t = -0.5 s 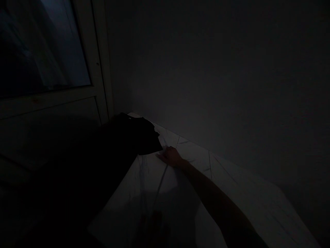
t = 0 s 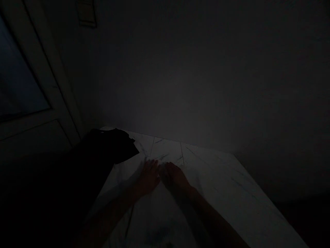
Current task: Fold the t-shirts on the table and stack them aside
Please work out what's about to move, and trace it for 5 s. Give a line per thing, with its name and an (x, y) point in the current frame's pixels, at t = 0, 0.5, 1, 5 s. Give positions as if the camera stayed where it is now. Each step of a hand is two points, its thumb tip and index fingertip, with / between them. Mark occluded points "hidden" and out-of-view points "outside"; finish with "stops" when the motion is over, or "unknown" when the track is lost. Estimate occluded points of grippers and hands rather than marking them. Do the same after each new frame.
white t-shirt with blue print: (161, 205) (171, 205) (171, 201) (253, 207)
left hand: (159, 178)/(160, 168) (156, 167)/(157, 159) (166, 200)/(169, 185) (267, 205)/(266, 196)
right hand: (166, 172)/(164, 165) (187, 175)/(190, 166) (176, 195)/(179, 180) (284, 205)/(281, 195)

